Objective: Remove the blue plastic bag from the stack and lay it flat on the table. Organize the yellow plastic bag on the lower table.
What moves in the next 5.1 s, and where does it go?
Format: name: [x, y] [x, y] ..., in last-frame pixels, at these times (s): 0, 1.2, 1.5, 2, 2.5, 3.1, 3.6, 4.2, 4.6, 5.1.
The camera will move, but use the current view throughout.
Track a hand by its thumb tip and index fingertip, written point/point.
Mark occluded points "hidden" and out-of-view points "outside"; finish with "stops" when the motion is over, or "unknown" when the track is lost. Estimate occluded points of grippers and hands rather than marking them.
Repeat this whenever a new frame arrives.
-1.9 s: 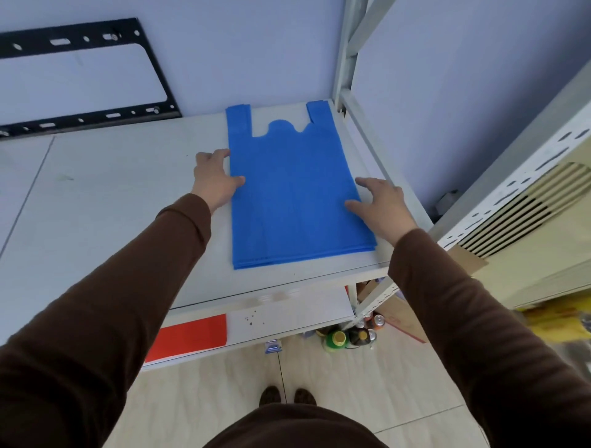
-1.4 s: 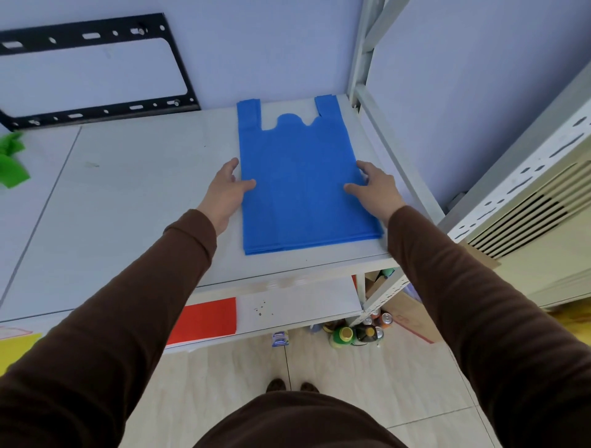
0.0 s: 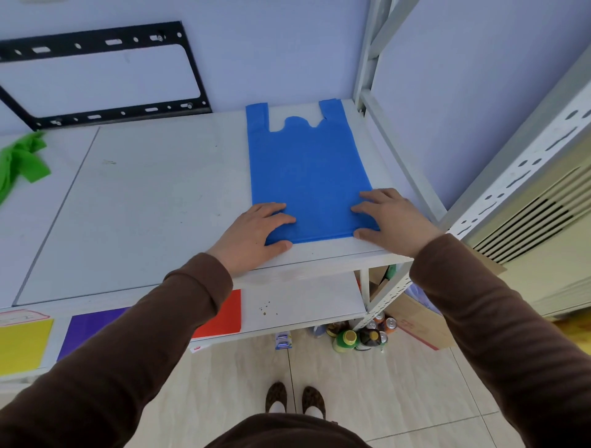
left hand: [288, 239]/[292, 216] outside outside outside outside outside outside outside outside outside
right hand: [353, 226]/[349, 203] outside outside outside outside outside outside outside outside outside

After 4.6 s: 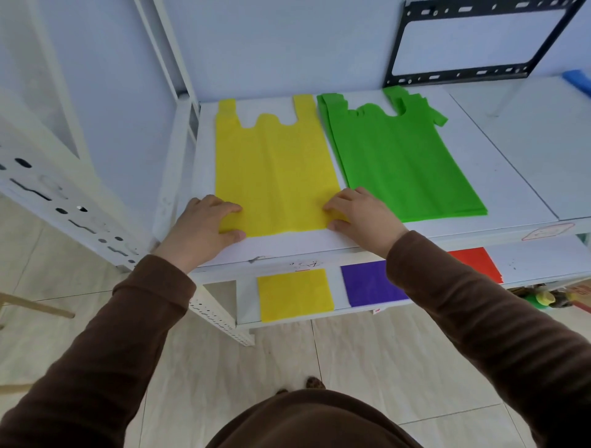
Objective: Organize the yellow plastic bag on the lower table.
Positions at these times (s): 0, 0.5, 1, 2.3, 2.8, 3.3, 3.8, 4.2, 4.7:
yellow plastic bag: [294, 288] [294, 288] [294, 288] [300, 296] [359, 368] [313, 62] [273, 147] [274, 178] [273, 176]
left hand: [243, 230]/[240, 207] [257, 231]/[259, 208] [304, 326]/[308, 313] [279, 301]/[262, 299] [313, 351]/[304, 316] [248, 26]/outside [228, 151]/[218, 129] [226, 181]/[219, 156] [223, 183]/[214, 160]
right hand: [330, 225]/[327, 208] [342, 222]/[339, 207] [367, 306]/[359, 297] [325, 330]/[322, 320] [426, 377]/[401, 343] [477, 45]/outside [336, 187]/[338, 156] [333, 204]/[332, 176] [330, 205]/[333, 177]

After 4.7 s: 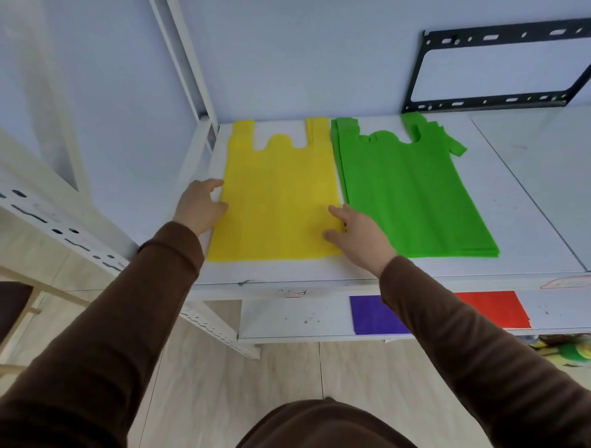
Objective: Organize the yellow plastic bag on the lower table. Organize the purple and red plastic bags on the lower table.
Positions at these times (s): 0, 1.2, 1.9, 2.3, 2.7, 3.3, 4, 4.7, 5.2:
left hand: [226, 203]/[221, 180] [238, 256]/[238, 222] [409, 304]/[408, 287] [396, 334]/[392, 317] [372, 335]/[369, 314] [367, 330]/[367, 313] [458, 325]/[458, 304] [464, 326]/[461, 307] [466, 327]/[460, 310]
right hand: [326, 234]/[333, 205] [317, 257]/[322, 226] [492, 294]/[482, 291] [456, 325]/[449, 316] [421, 334]/[415, 314] [421, 328]/[414, 313] [522, 325]/[511, 307] stops

